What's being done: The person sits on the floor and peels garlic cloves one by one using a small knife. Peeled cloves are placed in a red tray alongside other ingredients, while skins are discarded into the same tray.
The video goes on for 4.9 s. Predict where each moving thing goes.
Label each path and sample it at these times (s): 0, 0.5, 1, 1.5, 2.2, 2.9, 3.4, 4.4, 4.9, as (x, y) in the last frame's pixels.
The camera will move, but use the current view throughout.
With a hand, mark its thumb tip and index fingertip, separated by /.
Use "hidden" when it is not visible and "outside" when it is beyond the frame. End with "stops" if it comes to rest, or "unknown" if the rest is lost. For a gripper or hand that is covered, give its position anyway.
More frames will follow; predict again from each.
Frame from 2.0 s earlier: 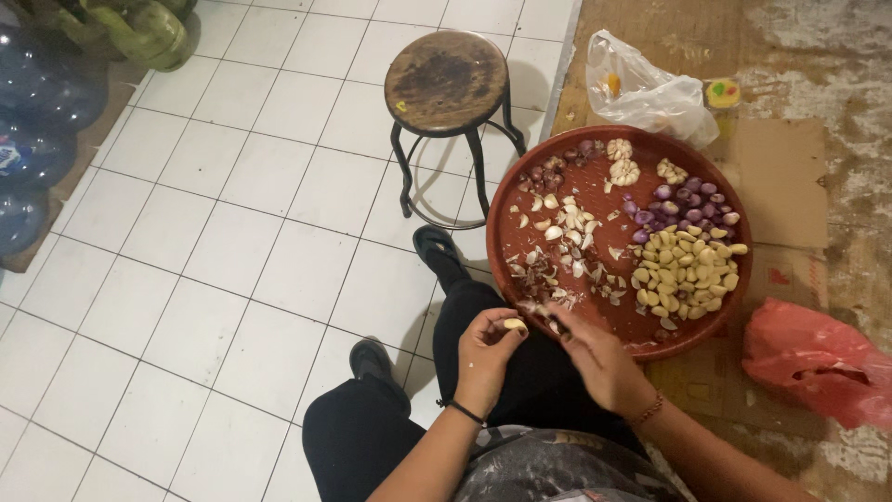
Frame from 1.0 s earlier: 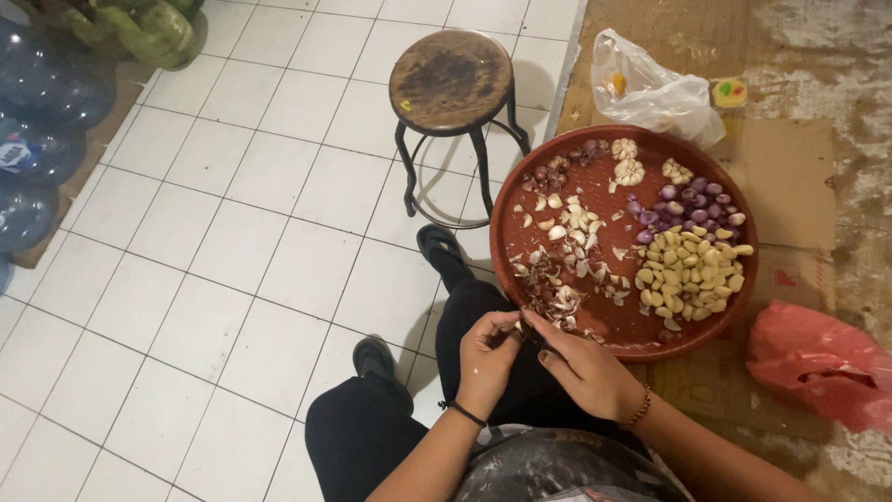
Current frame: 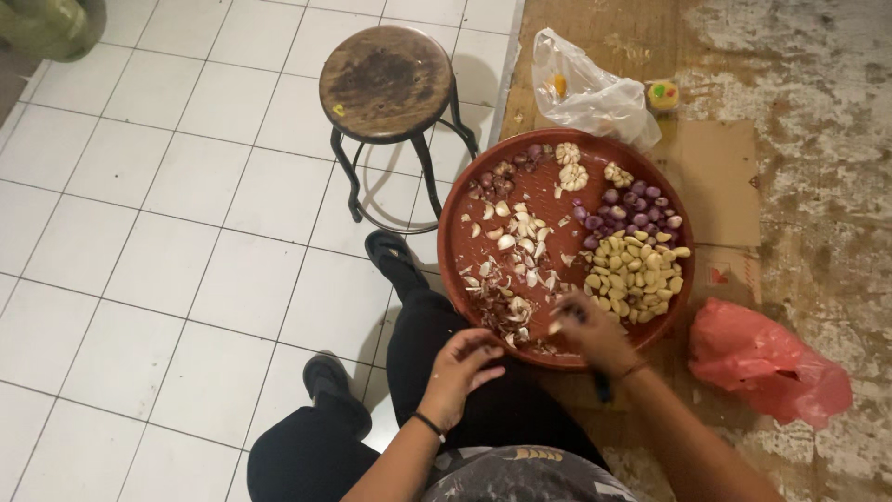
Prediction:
small knife with blue and black handle: (591, 357) (563, 256) (537, 242) (516, 336) (443, 383) (439, 404) (445, 394) (461, 379) (529, 392)
garlic clove: hidden hidden hidden (483, 328) (421, 373) (431, 381) (433, 377) (453, 380) (495, 361)
left hand: (485, 351)/(489, 337) (480, 332)/(483, 323) (480, 325)/(483, 318) (478, 330)/(480, 318) (422, 374)/(423, 363) (429, 380)/(433, 376) (437, 380)/(442, 378) (458, 378)/(463, 374) (483, 365)/(484, 361)
right hand: (557, 317)/(552, 314) (555, 257)/(561, 238) (524, 246)/(527, 225) (488, 337)/(487, 317) (451, 403)/(427, 351) (443, 417)/(420, 374) (451, 409)/(430, 368) (469, 393)/(448, 358) (517, 361)/(490, 345)

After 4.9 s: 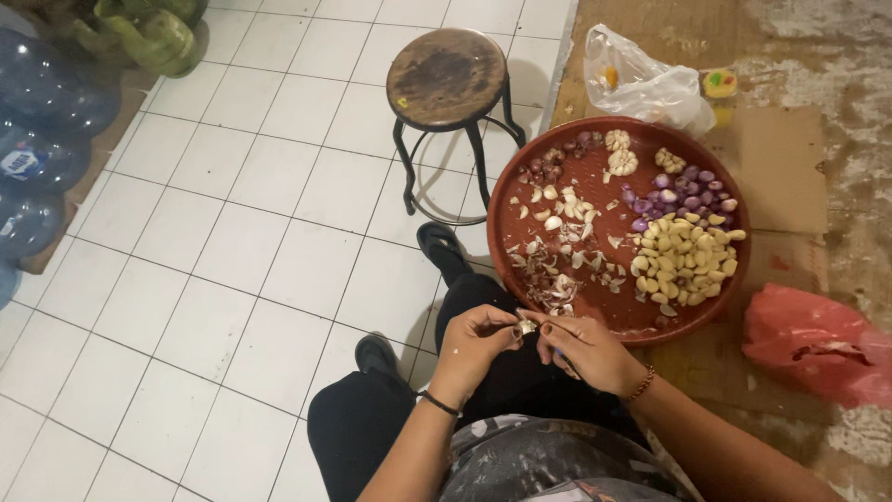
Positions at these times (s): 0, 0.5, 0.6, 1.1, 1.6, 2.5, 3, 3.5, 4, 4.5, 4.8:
small knife with blue and black handle: (560, 358) (590, 335) (591, 330) (584, 325) (598, 322) (574, 307) (588, 335) (596, 333) (576, 310) stops
garlic clove: (527, 326) (556, 294) (562, 286) (558, 279) (555, 291) stops
left hand: (515, 329)/(516, 326) (537, 299)/(546, 286) (555, 304)/(556, 281) (554, 292)/(551, 273) (554, 298)/(558, 283) (550, 299)/(554, 282) (551, 300)/(550, 282) (549, 296)/(552, 280) (549, 293)/(554, 277) stops
right hand: (548, 327)/(523, 314) (582, 292)/(566, 321) (589, 286)/(567, 309) (584, 282)/(557, 278) (598, 281)/(577, 279) (579, 317)/(564, 276) (584, 314)/(567, 275) (594, 306)/(577, 274) (585, 323)/(577, 270) stops

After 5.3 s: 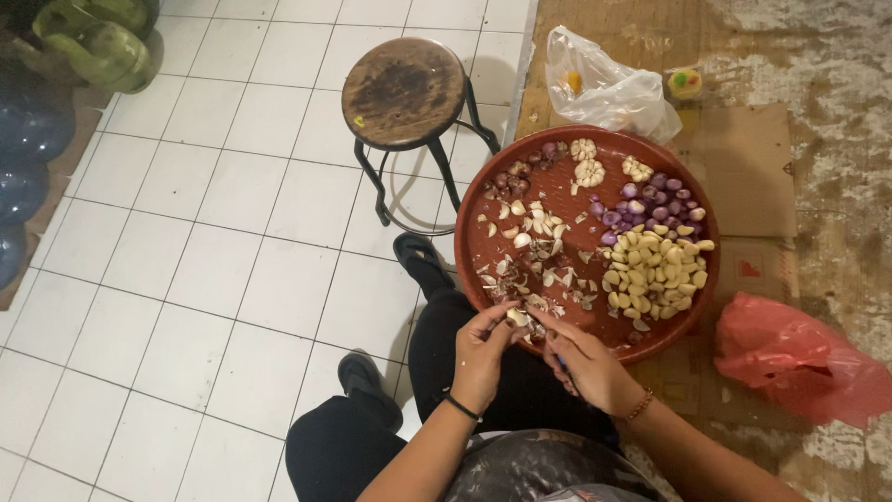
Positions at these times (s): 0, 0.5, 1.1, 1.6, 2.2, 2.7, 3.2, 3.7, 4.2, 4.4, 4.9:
small knife with blue and black handle: (560, 363) (541, 338) (541, 338) (535, 337) (535, 334) (537, 336) (572, 356) (543, 333) (545, 334) (580, 364) (563, 360)
right hand: (554, 338)/(532, 311) (549, 355)/(533, 310) (549, 351)/(531, 306) (544, 350)/(527, 305) (541, 346)/(528, 301) (547, 345)/(529, 311) (558, 330)/(539, 301) (552, 350)/(533, 306) (550, 337)/(531, 308) (567, 332)/(542, 320) (555, 332)/(534, 311)

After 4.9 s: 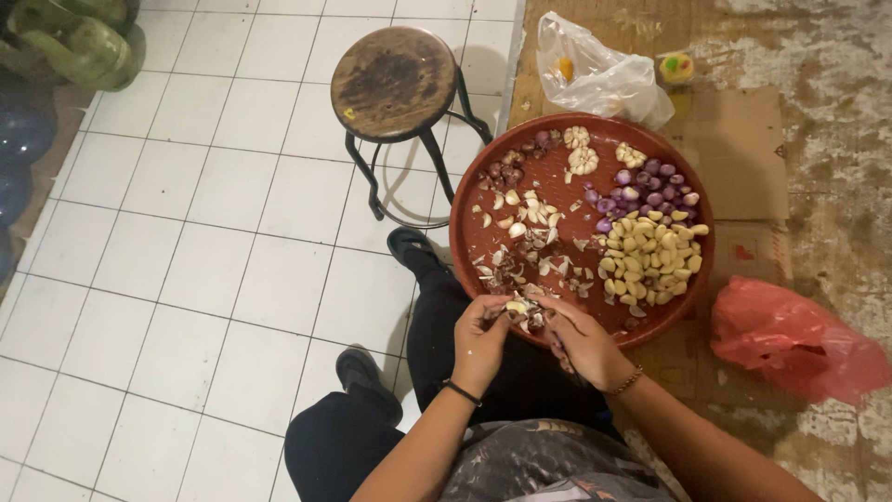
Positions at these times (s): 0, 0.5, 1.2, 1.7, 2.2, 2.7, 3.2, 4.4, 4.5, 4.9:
small knife with blue and black handle: (562, 349) (550, 353) (529, 290) (590, 356) (527, 322) (571, 338) (529, 321) (558, 340) (574, 334) (580, 329)
garlic clove: (516, 307) (515, 302) (547, 322) (507, 302) (512, 309) (509, 306) (520, 307) (513, 305) stops
left hand: (511, 313)/(512, 300) (511, 312)/(510, 298) (534, 330)/(536, 320) (504, 308)/(503, 293) (515, 318)/(510, 303) (503, 315)/(507, 297) (513, 317)/(516, 297) (513, 312)/(511, 301) stops
right hand: (553, 321)/(532, 301) (544, 332)/(529, 292) (539, 300)/(526, 282) (559, 314)/(545, 280) (533, 336)/(516, 295) (555, 318)/(544, 283) (535, 333)/(526, 292) (557, 315)/(544, 287) (569, 302)/(558, 278) (564, 309)/(557, 289)

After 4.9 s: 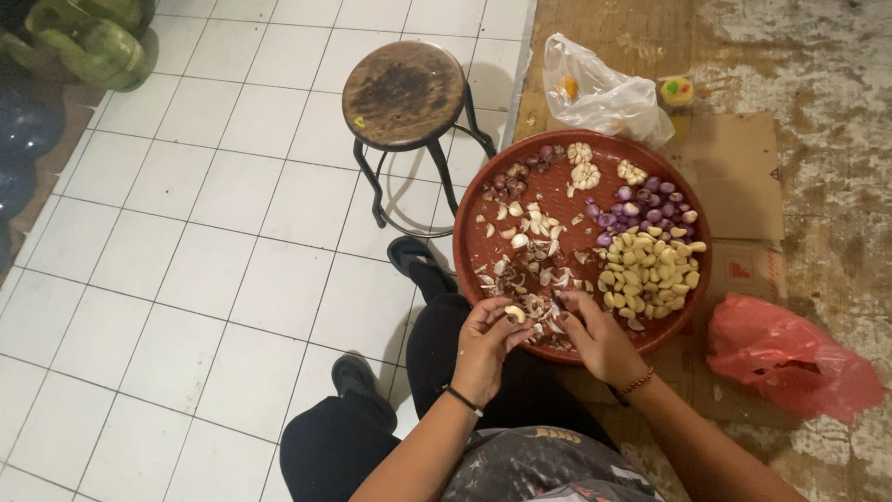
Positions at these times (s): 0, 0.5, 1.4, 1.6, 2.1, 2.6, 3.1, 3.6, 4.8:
small knife with blue and black handle: (583, 339) (537, 332) (569, 360) (579, 355) (576, 324) (572, 307) stops
garlic clove: (516, 312) (519, 313) (522, 314) (518, 311) (511, 325) (514, 322) (518, 326) (627, 224) hidden
left hand: (512, 316)/(512, 303) (518, 322)/(517, 308) (522, 324)/(519, 309) (512, 319)/(513, 303) (507, 327)/(508, 316) (507, 320)/(506, 316) (505, 322)/(510, 322) (499, 313)/(503, 308) (498, 306)/(501, 306)
right hand: (566, 319)/(560, 299) (545, 346)/(533, 309) (557, 330)/(539, 307) (568, 320)/(552, 296) (554, 311)/(558, 279) (568, 312)/(568, 296) (521, 333)/(515, 316) (626, 229)/(626, 215) (560, 227)/(558, 220)

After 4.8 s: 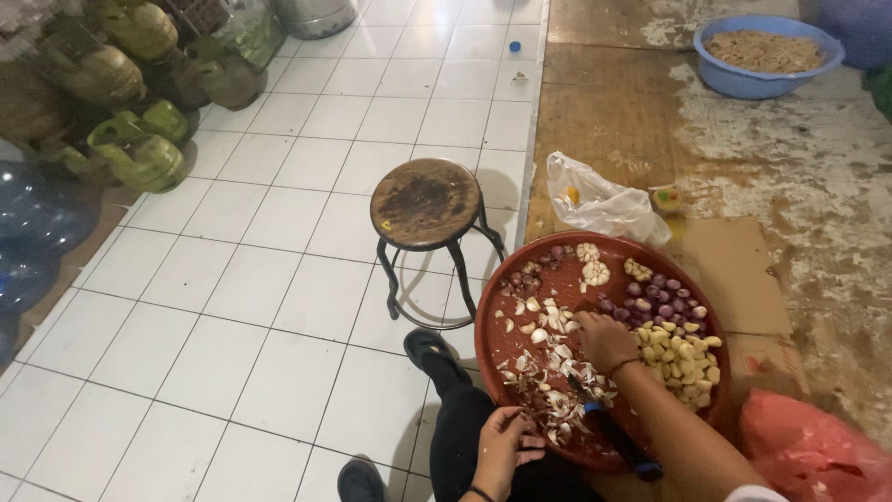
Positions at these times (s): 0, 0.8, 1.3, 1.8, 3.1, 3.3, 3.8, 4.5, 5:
small knife with blue and black handle: (602, 417) (598, 410) (608, 442) (586, 475) (551, 455) (554, 453) (556, 459) (551, 456) (549, 450)
garlic clove: (573, 325) (516, 442) (493, 441) (520, 426) (532, 447) stops
left hand: (523, 414)/(525, 413) (509, 437)/(516, 429) (496, 443)/(501, 433) (521, 437)/(520, 417) (537, 451)/(535, 442) (544, 456)/(542, 446) (544, 453)/(544, 449) (536, 453)/(533, 445) (535, 454)/(531, 441)
right hand: (579, 331)/(576, 324) (579, 418)/(570, 388) (578, 395)/(571, 372) (585, 448)/(568, 416) (555, 466)/(537, 425) (555, 460)/(538, 439) (562, 467)/(540, 438) (560, 470)/(536, 440) (556, 462)/(543, 435)

